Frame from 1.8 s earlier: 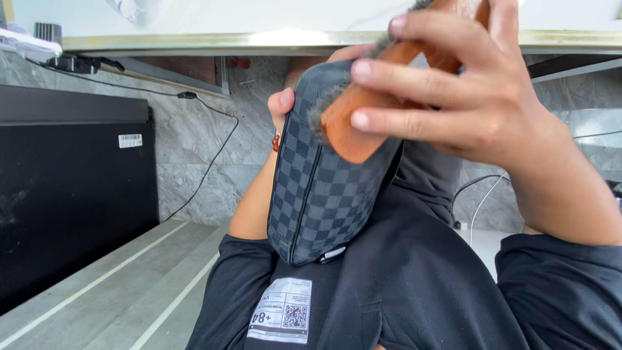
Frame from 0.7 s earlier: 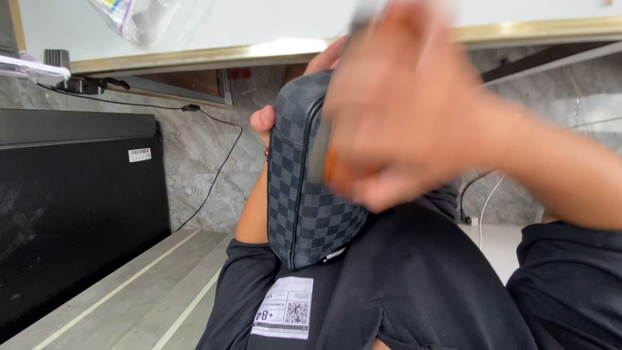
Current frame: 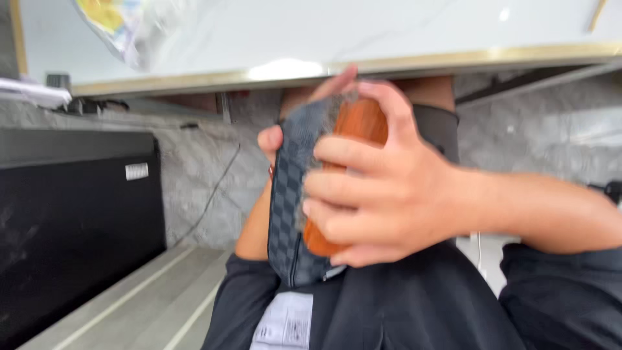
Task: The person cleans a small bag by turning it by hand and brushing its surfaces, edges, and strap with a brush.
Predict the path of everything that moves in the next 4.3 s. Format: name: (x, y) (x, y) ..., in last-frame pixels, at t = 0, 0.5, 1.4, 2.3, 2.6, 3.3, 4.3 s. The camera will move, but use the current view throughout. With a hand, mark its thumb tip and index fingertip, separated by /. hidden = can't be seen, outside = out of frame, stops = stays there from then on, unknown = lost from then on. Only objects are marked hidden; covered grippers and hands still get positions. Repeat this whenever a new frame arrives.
small black and gray checkered bag: (303, 190) (319, 196) (292, 187) (323, 189) (327, 179) (342, 165) (333, 166)
orange wooden bristle brush: (342, 173) (433, 49) (436, 234) (374, 116) (404, 98) (390, 174) (392, 140)
left hand: (271, 126)/(350, 69) (250, 144)/(331, 74) (204, 172)/(270, 85) (281, 131)/(360, 94) (311, 110)/(381, 75) (321, 109)/(391, 72) (309, 97)/(376, 70)
right hand: (332, 222)/(330, 171) (409, 105)/(430, 27) (470, 221)/(391, 223) (372, 177)/(372, 134) (367, 184)/(374, 139) (364, 255)/(349, 209) (364, 208)/(344, 165)

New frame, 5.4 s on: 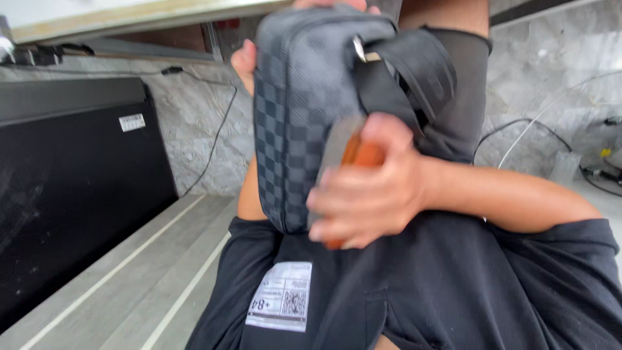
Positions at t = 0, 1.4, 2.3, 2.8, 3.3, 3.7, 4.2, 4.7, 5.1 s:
small black and gray checkered bag: (316, 117) (300, 148) (289, 158) (292, 149) (323, 160) (323, 159) (303, 153) (313, 155) (306, 152)
orange wooden bristle brush: (348, 180) (357, 153) (346, 136) (354, 149) (386, 83) (388, 54) (338, 160) outside (349, 155)
left hand: (244, 51)/(333, 17) (209, 112)/(295, 38) (193, 115)/(276, 39) (208, 110)/(294, 27) (260, 87)/(360, 17) (267, 78)/(378, 35) (254, 88)/(360, 33) (244, 90)/(349, 34) (245, 83)/(353, 24)
right hand: (341, 223)/(323, 196) (312, 202)/(343, 109) (339, 164)/(349, 122) (337, 179)/(360, 119) (363, 155)/(396, 91) (406, 79)/(357, 46) (368, 159)/(321, 161) (455, 1)/outside (338, 260)/(325, 167)

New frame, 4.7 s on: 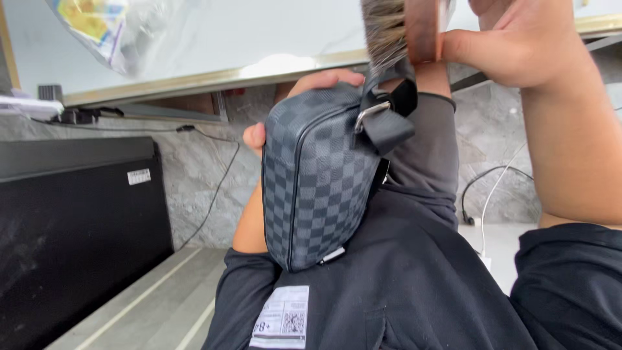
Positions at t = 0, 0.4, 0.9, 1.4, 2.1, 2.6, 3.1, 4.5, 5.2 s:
small black and gray checkered bag: (319, 177) (313, 175) (322, 179) (323, 177) (306, 186) (321, 187) (312, 179) (322, 187) (323, 186)
orange wooden bristle brush: (406, 27) (350, 174) (384, 93) (377, 87) (350, 168) (384, 58) (348, 183) (377, 13) (437, 9)
left hand: (262, 126)/(345, 82) (263, 120)/(347, 74) (277, 117)/(360, 75) (281, 114)/(354, 74) (275, 120)/(353, 71) (278, 120)/(356, 67) (281, 119)/(354, 71) (274, 136)/(339, 58) (270, 146)/(348, 69)
right hand: (423, 58)/(427, 44) (346, 264)/(331, 184) (345, 203)/(321, 124) (346, 201)/(326, 132) (340, 166)/(336, 84) (333, 158)/(338, 73) (329, 247)/(309, 185) outside outside

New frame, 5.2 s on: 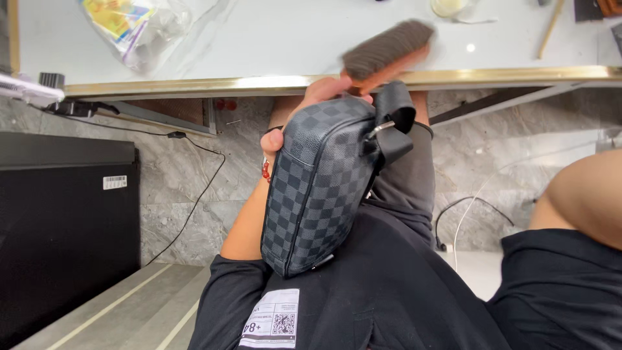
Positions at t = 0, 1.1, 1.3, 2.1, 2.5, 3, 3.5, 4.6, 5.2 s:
small black and gray checkered bag: (317, 183) (317, 187) (315, 186) (300, 185) (302, 185) (304, 184) (307, 175) (314, 147) (328, 146)
orange wooden bristle brush: (387, 56) (387, 56) (387, 56) (407, 35) (409, 150) (349, 167) (333, 180) (378, 118) (404, 87)
left hand: (274, 140)/(346, 82) (268, 134)/(333, 73) (263, 135)/(326, 80) (240, 136)/(322, 90) (265, 126)/(340, 91) (263, 125)/(335, 92) (277, 118)/(342, 89) (293, 75)/(365, 56) (313, 85)/(385, 71)
right hand: (528, 26)/(511, 15) (524, 57)/outside unknown

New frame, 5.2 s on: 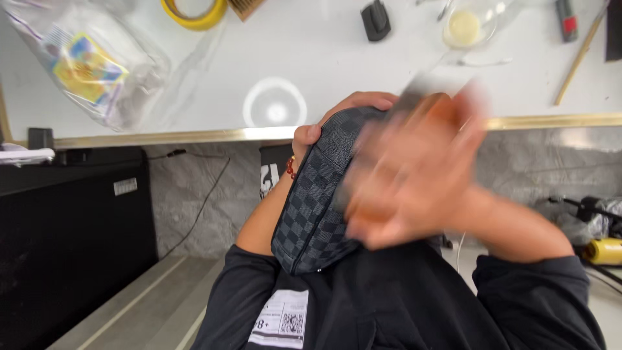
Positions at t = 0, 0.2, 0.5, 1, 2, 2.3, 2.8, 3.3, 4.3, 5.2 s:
small black and gray checkered bag: (328, 190) (329, 189) (328, 183) (318, 189) (319, 188) (318, 198) (313, 199) (330, 194) (321, 213) (330, 212)
orange wooden bristle brush: (403, 156) (372, 195) (362, 189) (393, 139) (393, 112) (396, 118) (382, 142) (457, 57) (330, 241) (343, 258)
left hand: (311, 130)/(385, 109) (305, 131)/(383, 111) (304, 134)/(377, 113) (296, 139)/(368, 113) (288, 141)/(361, 115) (291, 146)/(358, 124) (286, 143)/(355, 120) (278, 136)/(342, 116) (289, 147)/(342, 133) (289, 149)/(342, 132)
right hand: (359, 204)/(368, 141) (354, 266)/(342, 191) (372, 255)/(356, 182) (377, 219)/(368, 151) (358, 174)/(355, 121) (353, 218)/(347, 173) (350, 176)/(344, 131) (463, 71)/(489, 29) (325, 263)/(299, 215) (335, 301)/(309, 263)

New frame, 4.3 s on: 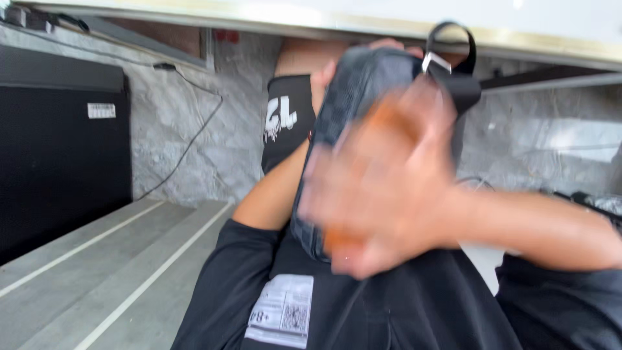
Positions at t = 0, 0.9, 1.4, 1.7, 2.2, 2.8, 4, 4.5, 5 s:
small black and gray checkered bag: (350, 146) (362, 146) (360, 151) (363, 166) (368, 168) (361, 146) (352, 132) (324, 104) (334, 136)
orange wooden bristle brush: (374, 173) (390, 195) (446, 110) (474, 95) (440, 156) (528, 166) (452, 60) (488, 33) (412, 85)
left hand: (325, 52)/(400, 43) (326, 53)/(399, 41) (315, 59)/(401, 45) (335, 79)/(421, 61) (329, 86)/(422, 53) (297, 164)/(375, 97) (293, 170)/(359, 96) (232, 135)/(310, 59) (249, 146)/(333, 62)
right hand: (353, 203)/(334, 137) (362, 247)/(338, 198) (371, 211)/(363, 152) (407, 196)/(395, 126) (393, 212)/(391, 150) (529, 229)/(496, 62) (401, 109)/(431, 34) (476, 62)/(493, 4) (386, 128)/(425, 50)

